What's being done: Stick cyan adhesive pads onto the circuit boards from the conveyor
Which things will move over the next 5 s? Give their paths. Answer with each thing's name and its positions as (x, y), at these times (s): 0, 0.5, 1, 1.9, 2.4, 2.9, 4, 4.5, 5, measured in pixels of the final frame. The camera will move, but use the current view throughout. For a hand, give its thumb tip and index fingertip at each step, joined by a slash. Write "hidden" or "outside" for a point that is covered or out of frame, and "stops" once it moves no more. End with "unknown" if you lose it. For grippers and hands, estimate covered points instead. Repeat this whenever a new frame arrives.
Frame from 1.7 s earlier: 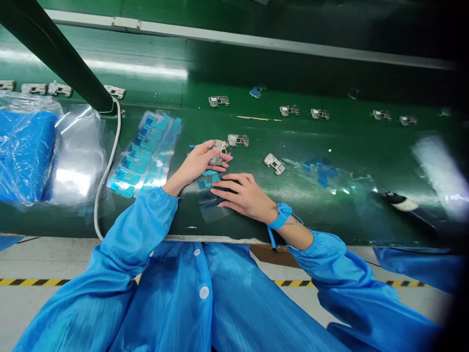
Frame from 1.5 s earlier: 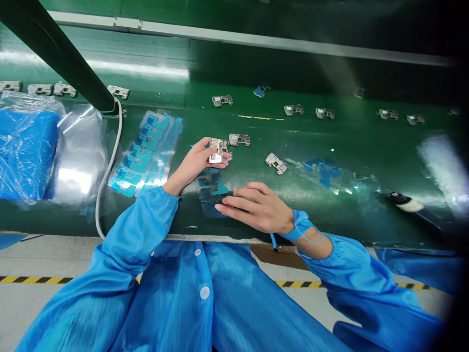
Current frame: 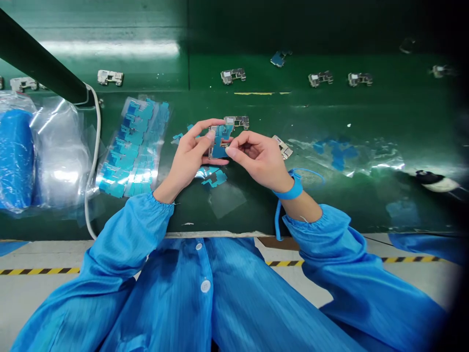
left hand: (218, 130)/(224, 124) (214, 126)/(225, 126) (215, 127)/(225, 126) (218, 129)/(229, 126) (218, 130)/(228, 126) (217, 129)/(228, 127) (219, 133)/(229, 127) (224, 144)/(229, 127) (224, 143)/(228, 127)

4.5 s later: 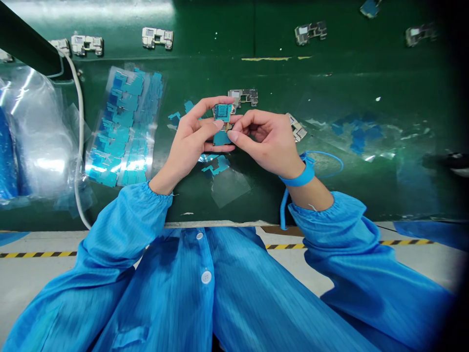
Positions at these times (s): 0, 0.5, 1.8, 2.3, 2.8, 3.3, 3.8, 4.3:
left hand: (226, 122)/(233, 102) (227, 121)/(233, 102) (217, 97)/(234, 101) (223, 108)/(233, 102) (229, 112)/(232, 102) stops

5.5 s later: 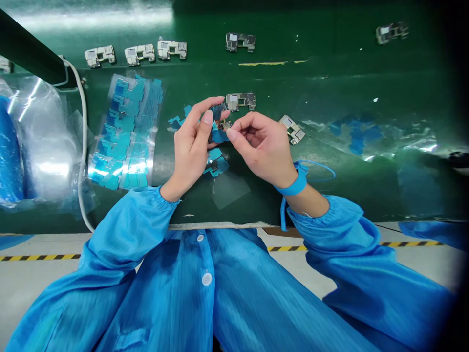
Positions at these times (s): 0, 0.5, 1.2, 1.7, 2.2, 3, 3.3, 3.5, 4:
circuit board with metal shields: (218, 122) (195, 106) (218, 122) (216, 124) stops
cyan adhesive pad: (218, 125) (219, 123) (216, 122) (210, 127) (209, 128) (211, 127) stops
left hand: (213, 108)/(223, 99) (189, 93)/(198, 76) (211, 108)/(225, 97) (212, 108)/(225, 96) (213, 110)/(226, 96) (212, 111)/(227, 97) (206, 103)/(224, 100) (204, 100)/(224, 99) (208, 109)/(224, 101)

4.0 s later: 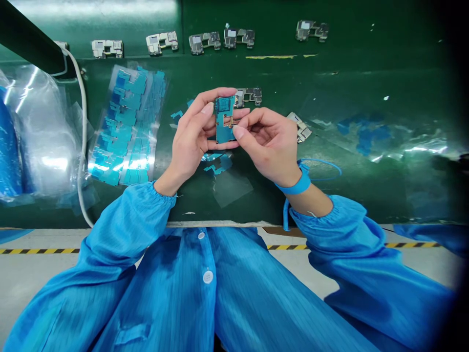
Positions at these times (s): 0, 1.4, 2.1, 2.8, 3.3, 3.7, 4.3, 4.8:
circuit board with metal shields: (225, 119) (250, 93) (230, 101) hidden hidden hidden hidden hidden
cyan adhesive pad: (224, 119) (238, 100) (225, 105) hidden hidden hidden hidden hidden
circuit board with metal shields: (240, 38) (240, 38) (240, 38) (287, 8) (210, 93) (192, 86) (211, 112) (207, 106)
cyan adhesive pad: (218, 165) (218, 165) (218, 165) (218, 165) (218, 165) (218, 165) (201, 169) (233, 120)
left hand: (214, 103)/(231, 95) (244, 127)/(224, 83) (231, 107)/(222, 103) (215, 108)/(219, 105) (227, 101)/(217, 103) (197, 80)/(202, 90) (222, 109)/(220, 94) (215, 93)/(226, 109)
right hand: (234, 130)/(237, 136) (250, 114)/(238, 124) (223, 122)/(230, 135) (264, 32)/(279, 13) (220, 89)/(228, 96) (216, 132)/(215, 121) (212, 169)/(208, 162) (237, 136)/(241, 137)

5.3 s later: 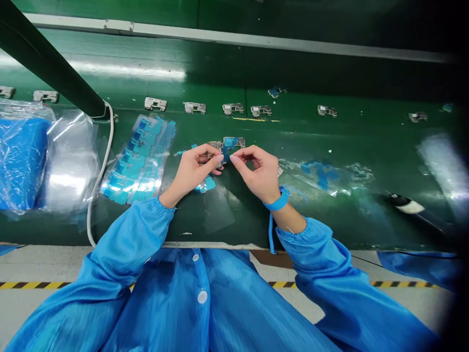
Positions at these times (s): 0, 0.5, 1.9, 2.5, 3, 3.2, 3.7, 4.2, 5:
circuit board with metal shields: (215, 154) (222, 159) (222, 165) stops
cyan adhesive pad: (229, 149) (226, 157) (222, 164) stops
left hand: (231, 157)/(220, 159) (224, 149)/(226, 144) (219, 148)/(232, 149) (224, 150)/(231, 151) stops
right hand: (231, 158)/(233, 160) (229, 165)/(232, 168) (224, 174)/(230, 176) stops

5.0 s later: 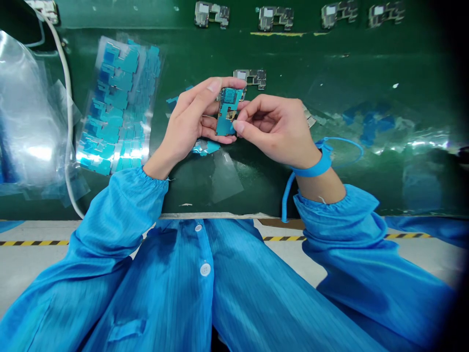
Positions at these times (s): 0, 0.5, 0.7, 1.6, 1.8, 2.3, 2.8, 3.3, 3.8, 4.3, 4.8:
circuit board with metal shields: (229, 111) (231, 110) (232, 110) (230, 111) (230, 109) (238, 104) (263, 70) (268, 76) (229, 70) hidden hidden
cyan adhesive pad: (228, 111) (230, 109) (232, 109) (230, 109) (230, 109) (241, 101) (263, 68) (269, 73) (226, 71) hidden hidden
circuit board with metal shields: (212, 14) (212, 14) (212, 14) (212, 14) (212, 14) (212, 14) (212, 14) (212, 14) (212, 14) (278, 9) outside
left hand: (233, 79)/(244, 88) (232, 81)/(245, 89) (232, 83)/(245, 90) (223, 102)/(242, 88) (222, 113)/(243, 88) (241, 104)/(240, 87) (239, 116)/(234, 64) (243, 97)/(235, 84) (235, 89)/(226, 97) (204, 68)/(204, 61) (211, 63)/(200, 20)
right hand: (227, 128)/(240, 128) (227, 128)/(240, 128) (225, 130)/(242, 128) (229, 128)/(240, 129) (229, 127)/(239, 130) (227, 129)/(241, 129) (250, 100)/(244, 115) (230, 123)/(241, 135) (221, 124)/(232, 134) (260, 28)/(275, 3) outside

